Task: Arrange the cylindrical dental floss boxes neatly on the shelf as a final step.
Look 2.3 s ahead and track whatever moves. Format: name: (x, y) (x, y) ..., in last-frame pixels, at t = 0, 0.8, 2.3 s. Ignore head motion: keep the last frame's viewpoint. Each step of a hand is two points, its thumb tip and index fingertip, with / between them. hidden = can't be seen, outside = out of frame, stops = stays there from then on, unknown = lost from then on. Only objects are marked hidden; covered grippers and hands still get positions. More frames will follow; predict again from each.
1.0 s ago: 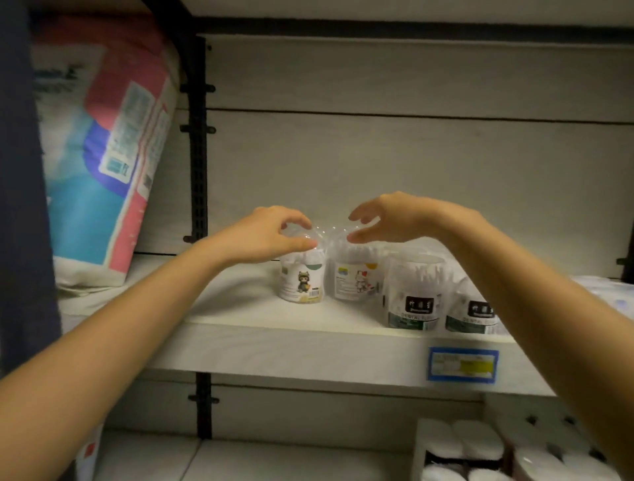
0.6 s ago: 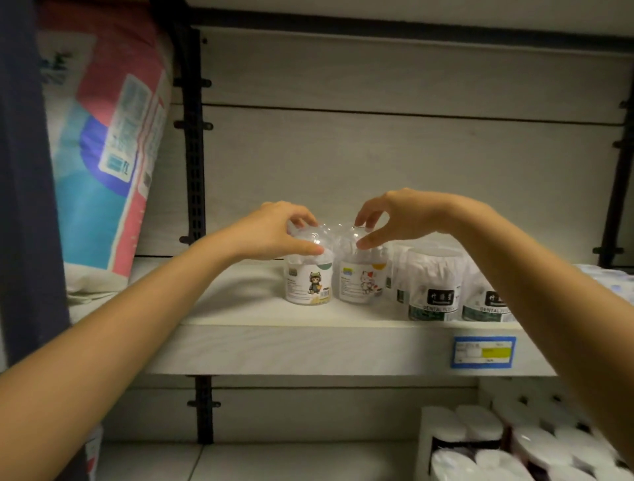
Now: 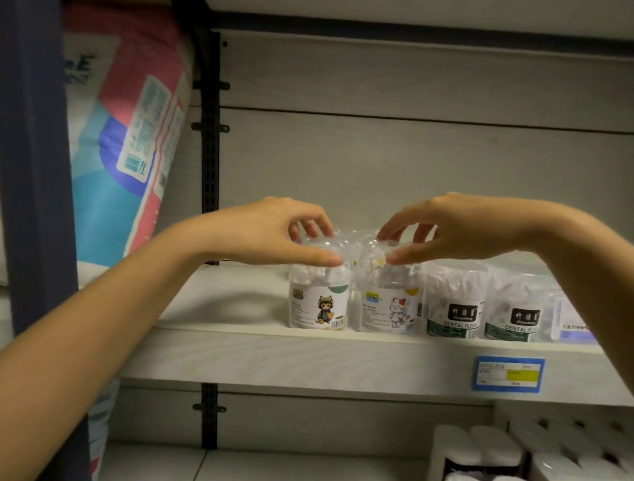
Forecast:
left hand: (353, 255)/(340, 243) (332, 243)/(336, 229) (275, 253)/(274, 259)
right hand: (389, 254)/(365, 242) (363, 246)/(353, 229) outside

